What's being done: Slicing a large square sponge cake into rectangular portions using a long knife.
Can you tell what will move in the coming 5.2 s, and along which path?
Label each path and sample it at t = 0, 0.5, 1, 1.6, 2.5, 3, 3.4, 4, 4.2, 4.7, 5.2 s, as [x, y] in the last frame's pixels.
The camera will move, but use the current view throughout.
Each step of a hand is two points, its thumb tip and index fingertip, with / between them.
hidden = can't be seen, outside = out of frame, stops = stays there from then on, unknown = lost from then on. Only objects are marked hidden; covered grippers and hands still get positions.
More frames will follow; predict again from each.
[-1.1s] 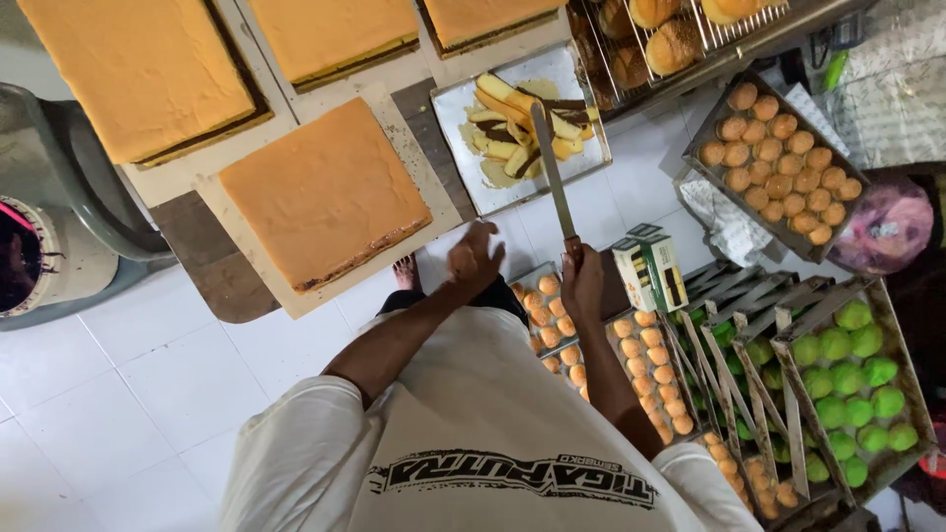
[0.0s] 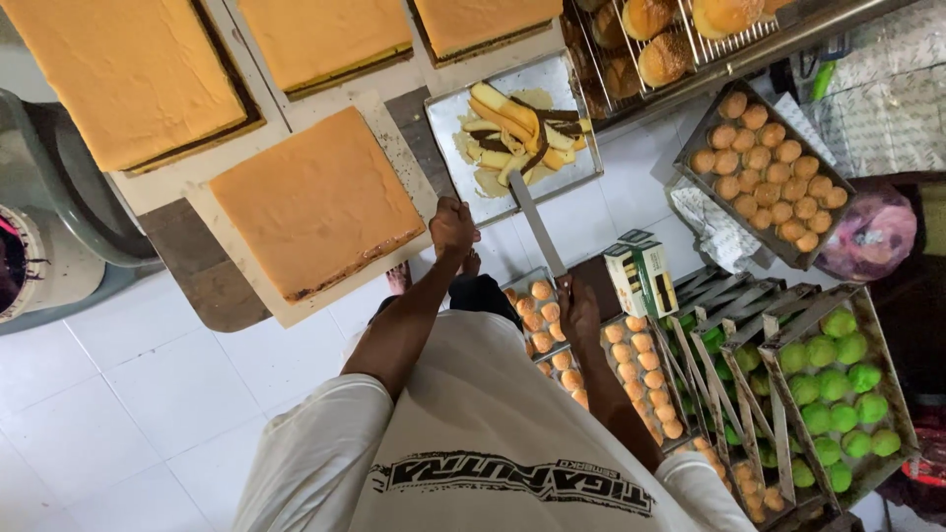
long knife with dark handle: [541, 239] [552, 266] [583, 265] [555, 272] [539, 241] [533, 251] [548, 270] [556, 247] [518, 205] [556, 265] [556, 234]
right hand: [558, 275]/[566, 265] [578, 297]/[588, 287] [590, 316]/[605, 305] [580, 319]/[585, 313] [557, 310]/[566, 295] [563, 309]/[568, 282] [590, 331]/[587, 299] [589, 312]/[597, 285] [550, 273]/[557, 247] [585, 322]/[591, 295] [577, 303]/[577, 292]

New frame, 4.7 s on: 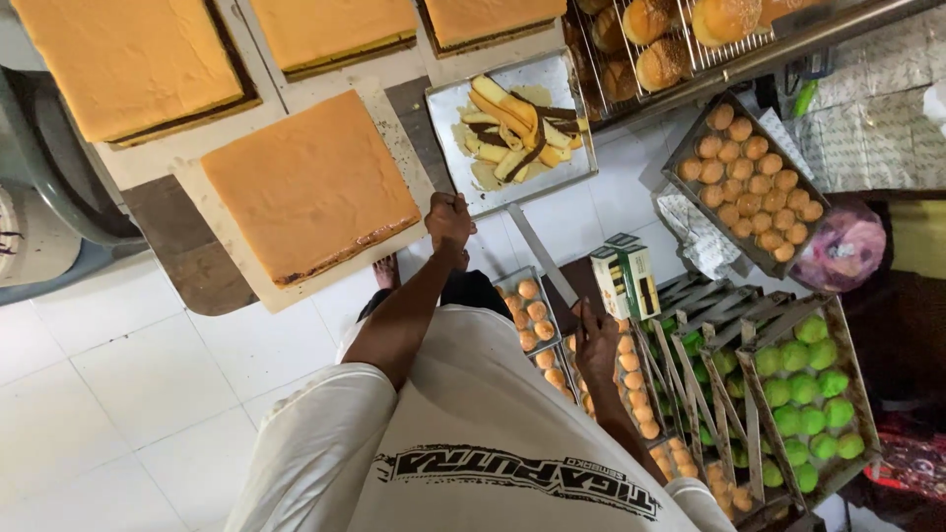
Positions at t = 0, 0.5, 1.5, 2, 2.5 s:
long knife with dark handle: [548, 266] [549, 235] [553, 161] [425, 179] [408, 175]
left hand: [462, 196]/[457, 203] [463, 195]/[455, 201] [418, 278]/[424, 271] [231, 285]/[227, 278] [227, 242]/[222, 243]
right hand: [575, 322]/[581, 296] [567, 303]/[567, 293] [552, 235]/[556, 231] [441, 242]/[451, 225] [424, 227]/[435, 212]

